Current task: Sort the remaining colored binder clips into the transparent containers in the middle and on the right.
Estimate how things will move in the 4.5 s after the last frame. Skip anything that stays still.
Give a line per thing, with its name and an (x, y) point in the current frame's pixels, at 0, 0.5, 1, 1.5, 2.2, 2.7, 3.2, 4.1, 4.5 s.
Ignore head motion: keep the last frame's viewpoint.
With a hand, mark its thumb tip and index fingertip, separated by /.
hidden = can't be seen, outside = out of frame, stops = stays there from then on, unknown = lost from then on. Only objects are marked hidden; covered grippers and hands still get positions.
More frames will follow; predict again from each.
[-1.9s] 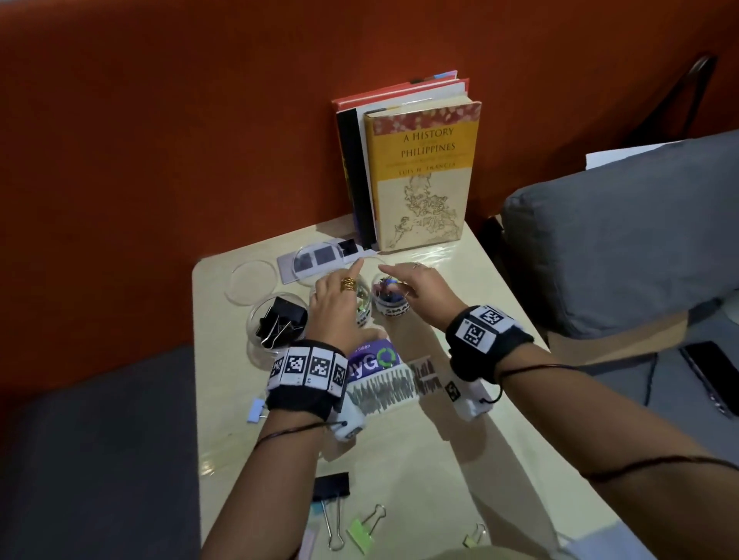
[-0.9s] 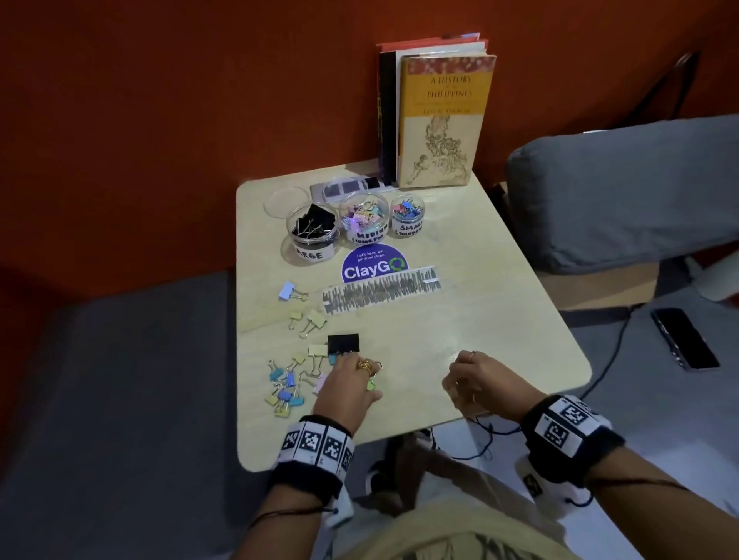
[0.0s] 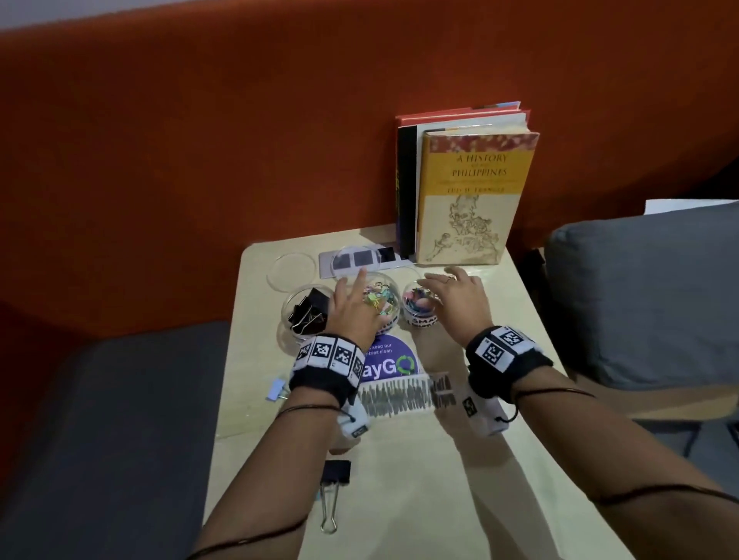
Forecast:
large black binder clip: (335, 473) (335, 473) (325, 442) (324, 289) (310, 307) (309, 305) (304, 311) hidden hidden
pale yellow binder clip: (302, 435) (302, 435) (302, 435) (302, 435) (302, 435) (302, 435) (302, 435) (322, 401) (331, 386)
left hand: (388, 310)/(381, 302) (324, 446)/(326, 424) (326, 439)/(320, 418) (309, 346)/(276, 282) (310, 334)/(295, 315) (308, 336)/(290, 292) (315, 336)/(297, 306) (292, 480)/(282, 456) (310, 477)/(303, 455)
right hand: (427, 302)/(422, 286) (345, 453)/(346, 445) (340, 442)/(345, 445) (323, 302)/(325, 276) (299, 327)/(320, 286) (315, 305)/(318, 284) (310, 319)/(307, 294) (312, 442)/(293, 430) (333, 403)/(333, 390)

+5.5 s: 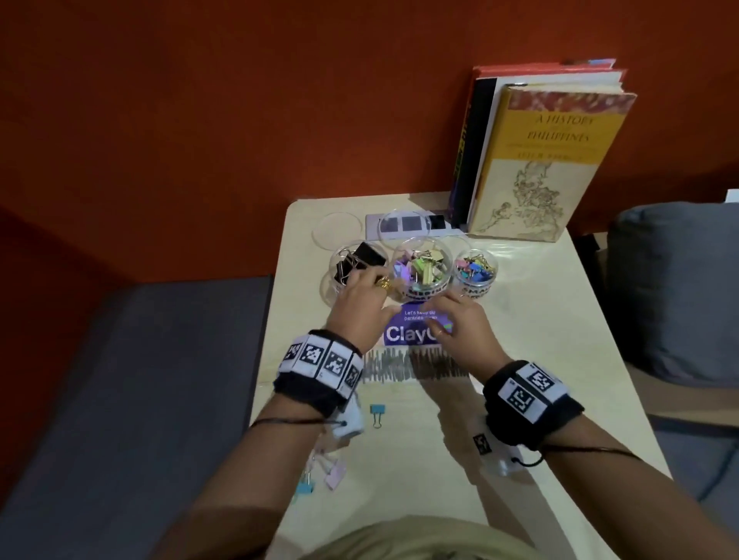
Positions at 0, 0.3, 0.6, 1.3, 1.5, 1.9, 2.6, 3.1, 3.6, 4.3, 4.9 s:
light blue binder clip: (318, 343) (318, 343) (318, 343) (318, 343) (318, 343) (318, 343) (324, 341) (327, 352) (405, 253) (423, 256) (423, 256)
pink binder clip: (335, 475) (335, 475) (336, 463) (265, 425) (264, 415) hidden hidden hidden hidden hidden hidden
small teal binder clip: (378, 410) (378, 405) (371, 395) (356, 373) hidden hidden hidden (414, 364) (471, 339) hidden hidden
left hand: (400, 304)/(400, 290) (359, 455)/(342, 442) (354, 474)/(345, 446) (246, 413)/(265, 405) (247, 407)/(266, 400) (253, 419)/(277, 400) (325, 339)/(315, 320) (345, 359)/(327, 346) (413, 254)/(407, 257) (440, 277)/(433, 249) (466, 284)/(470, 259)
right hand: (429, 322)/(421, 311) (373, 421)/(361, 406) (381, 393)/(369, 400) (370, 380)/(346, 371) (342, 372)/(319, 365) (311, 439)/(298, 414) (375, 388)/(362, 386) (399, 373)/(395, 369) (455, 342)/(458, 335) (470, 256)/(472, 246) (480, 280)/(481, 257)

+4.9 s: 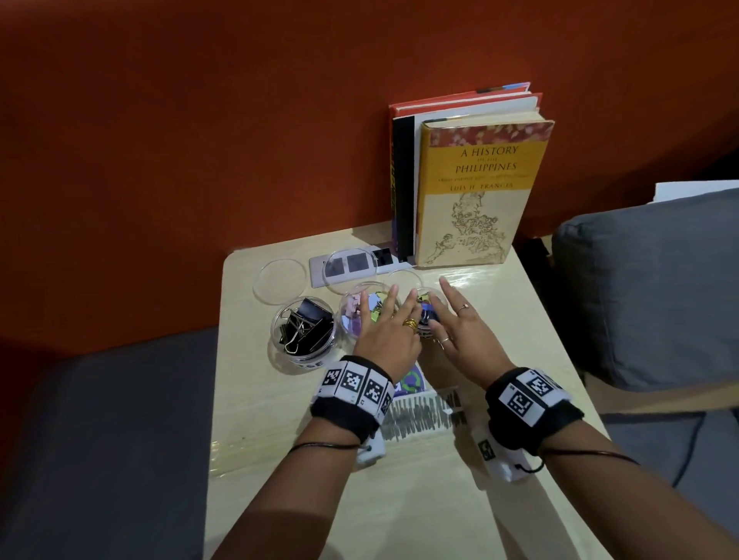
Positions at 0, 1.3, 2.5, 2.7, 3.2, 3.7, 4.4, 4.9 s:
small teal binder clip: (251, 544) (251, 544) (282, 501) (278, 492) (282, 453) (350, 327) hidden hidden
small blue binder clip: (267, 557) (267, 557) (319, 509) (325, 503) (340, 489) (399, 421) (422, 300) hidden
left hand: (418, 330)/(419, 299) outside/(250, 527) (274, 504)/(284, 482) (269, 498)/(281, 475) (275, 461)/(287, 449) (346, 333)/(349, 320) (342, 311)/(345, 298) (366, 324)/(347, 320)
right hand: (432, 323)/(430, 296) (297, 539)/(280, 536) (330, 508)/(312, 510) (337, 538)/(310, 533) (340, 490)/(331, 484) (404, 432)/(393, 423) (421, 305)/(418, 291) (364, 294)/(361, 286)

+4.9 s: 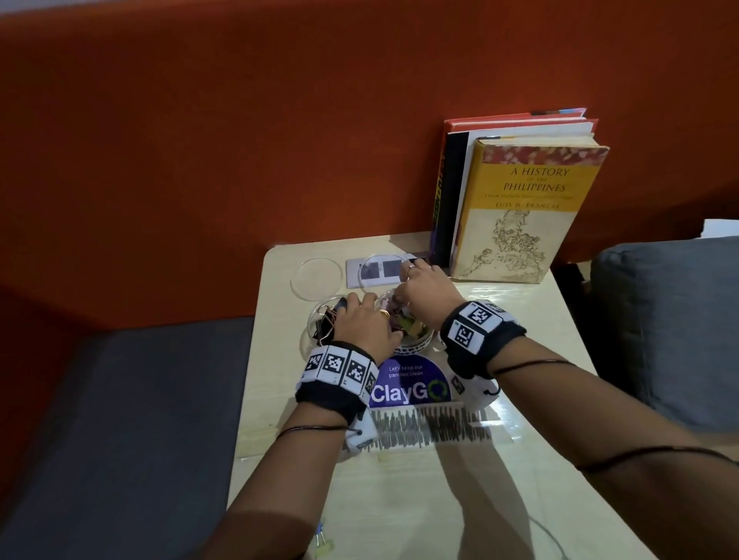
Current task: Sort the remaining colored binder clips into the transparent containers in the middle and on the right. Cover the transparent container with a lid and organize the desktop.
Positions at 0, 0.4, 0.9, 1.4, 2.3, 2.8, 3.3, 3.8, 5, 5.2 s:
left hand: (399, 328)/(380, 322) (401, 329)/(381, 316) (395, 330)/(383, 321) (421, 302)/(413, 303) (322, 469)/(325, 467) (323, 538)/(318, 507) (369, 434)/(370, 430) (461, 307)/(451, 307) (485, 348)/(467, 322) (477, 343)/(452, 349)
right hand: (399, 298)/(396, 291) (398, 294)/(415, 289) (403, 293)/(414, 285) (481, 310)/(478, 312) (362, 473)/(353, 481) (343, 546)/(344, 536) (422, 456)/(410, 442) (486, 353)/(486, 342) (462, 283)/(451, 286) (456, 284)/(462, 285)

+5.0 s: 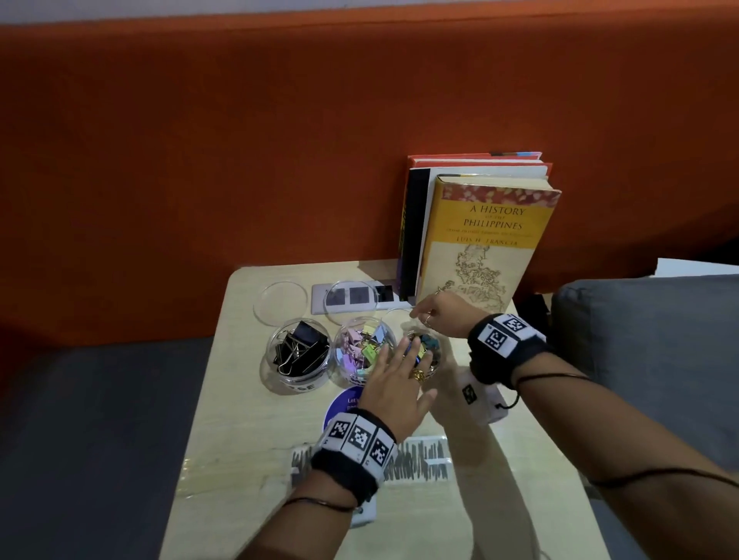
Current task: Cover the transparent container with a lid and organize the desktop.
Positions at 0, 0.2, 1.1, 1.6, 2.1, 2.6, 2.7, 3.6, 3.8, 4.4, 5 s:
small clear round lid: hidden hidden (418, 300) (468, 318) (445, 332) (421, 349) (421, 347) (425, 348) (414, 354) hidden hidden
left hand: (442, 383)/(427, 354) (435, 377)/(412, 382) (438, 369)/(414, 344) (452, 375)/(440, 335) (453, 381)/(427, 336) (398, 377)/(410, 337) (397, 377)/(411, 339) (381, 388)/(410, 338) (367, 344)/(371, 305) (341, 293)/(344, 272) (320, 278)/(311, 283)
right hand: (425, 314)/(415, 316) (420, 315)/(426, 315) (437, 289)/(442, 293) (486, 315)/(481, 315) (460, 341)/(465, 341) (438, 384)/(418, 360) (433, 379)/(415, 357) (448, 362)/(420, 350) (415, 352)/(405, 336) (363, 342)/(373, 304) (383, 317)/(380, 327)

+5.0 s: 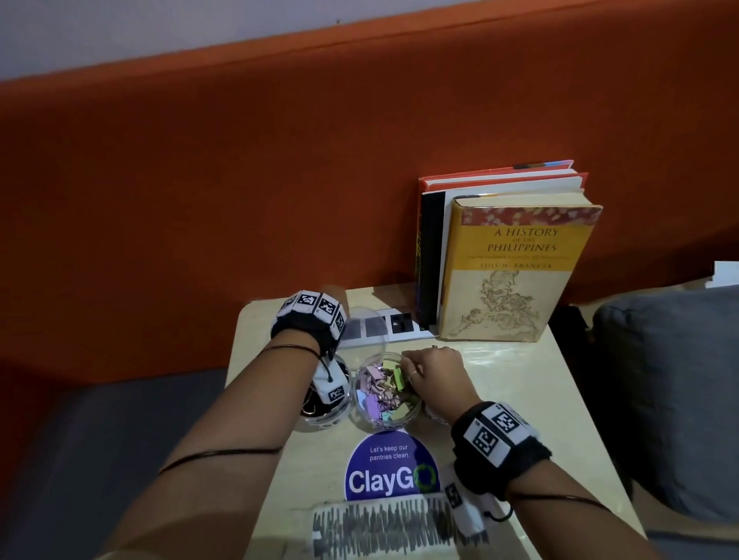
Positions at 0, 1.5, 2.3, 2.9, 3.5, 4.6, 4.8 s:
medium clear round lid: (361, 331) (383, 386) (385, 387) (388, 380) (378, 397) stops
large clear round lid: (292, 340) (292, 340) (292, 340) (298, 343) (314, 360) (326, 386) (327, 384)
left hand: (331, 313)/(323, 319) (354, 420)/(323, 340) (328, 421)/(311, 320) (290, 365)/(292, 366) (270, 361)/(279, 351) (341, 391)/(336, 357) (339, 387)/(342, 353)
right hand: (403, 355)/(401, 364) (358, 408)/(359, 358) (353, 398)/(363, 351) (330, 390)/(332, 364) (335, 355)/(339, 330) (371, 397)/(370, 360) (371, 398)/(369, 360)

